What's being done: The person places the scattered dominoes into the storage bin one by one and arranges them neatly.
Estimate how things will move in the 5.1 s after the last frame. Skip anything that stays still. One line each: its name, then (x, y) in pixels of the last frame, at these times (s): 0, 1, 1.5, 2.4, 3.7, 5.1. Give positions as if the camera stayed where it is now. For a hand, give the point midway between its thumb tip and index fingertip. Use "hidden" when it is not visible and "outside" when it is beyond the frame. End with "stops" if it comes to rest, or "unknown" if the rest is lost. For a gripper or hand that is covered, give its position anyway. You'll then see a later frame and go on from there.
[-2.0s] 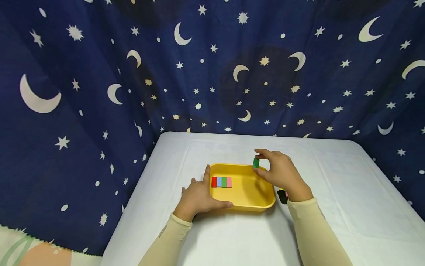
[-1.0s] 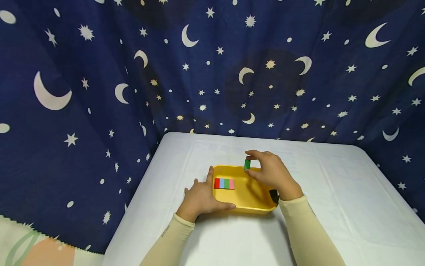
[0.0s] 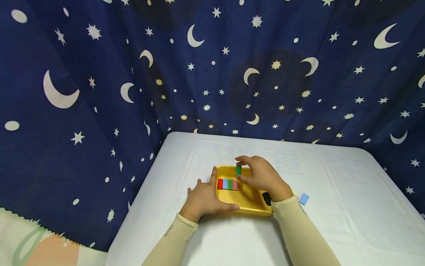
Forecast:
dark green domino: (238, 171) (231, 177) (234, 183) (241, 184) stops
right hand: (243, 169) (238, 175) (238, 182) (245, 183) (246, 184) (248, 181)

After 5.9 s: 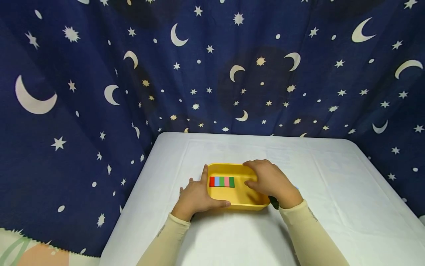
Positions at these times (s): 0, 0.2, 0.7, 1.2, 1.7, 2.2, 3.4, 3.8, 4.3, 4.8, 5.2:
right hand: (252, 174) (257, 175) (272, 175) (283, 176) (287, 184) (283, 188) stops

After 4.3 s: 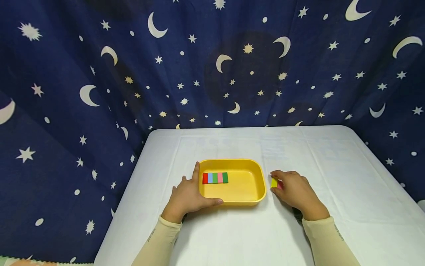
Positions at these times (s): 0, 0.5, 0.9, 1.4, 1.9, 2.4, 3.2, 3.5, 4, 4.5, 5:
yellow domino: (274, 183) (274, 183) (274, 183) (274, 182) (273, 183) (274, 182) (273, 178) (273, 176) (272, 175) stops
right hand: (279, 181) (279, 181) (279, 181) (278, 180) (278, 180) (278, 179) (279, 172) (279, 171) stops

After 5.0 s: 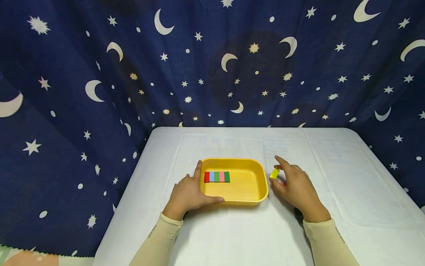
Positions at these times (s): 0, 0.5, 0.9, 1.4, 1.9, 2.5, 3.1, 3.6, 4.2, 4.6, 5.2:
yellow domino: (274, 174) (274, 172) (274, 172) (272, 171) (272, 170) (272, 168) (271, 167) (268, 165) (261, 162) (251, 156) (237, 152)
right hand: (281, 169) (281, 168) (281, 167) (280, 167) (280, 167) (281, 166) (280, 166) (276, 165) (269, 161) (257, 156) (242, 152)

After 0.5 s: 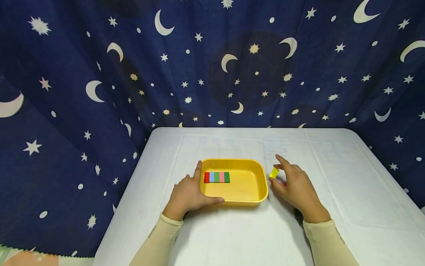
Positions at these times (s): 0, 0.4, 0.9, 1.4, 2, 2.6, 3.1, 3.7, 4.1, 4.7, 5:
yellow domino: (274, 173) (274, 172) (272, 171) (272, 170) (272, 169) (271, 168) (268, 166) (261, 162) (251, 156) (237, 152) (232, 150)
right hand: (281, 168) (281, 168) (280, 168) (280, 168) (281, 167) (280, 166) (276, 165) (269, 161) (258, 156) (242, 152) (236, 150)

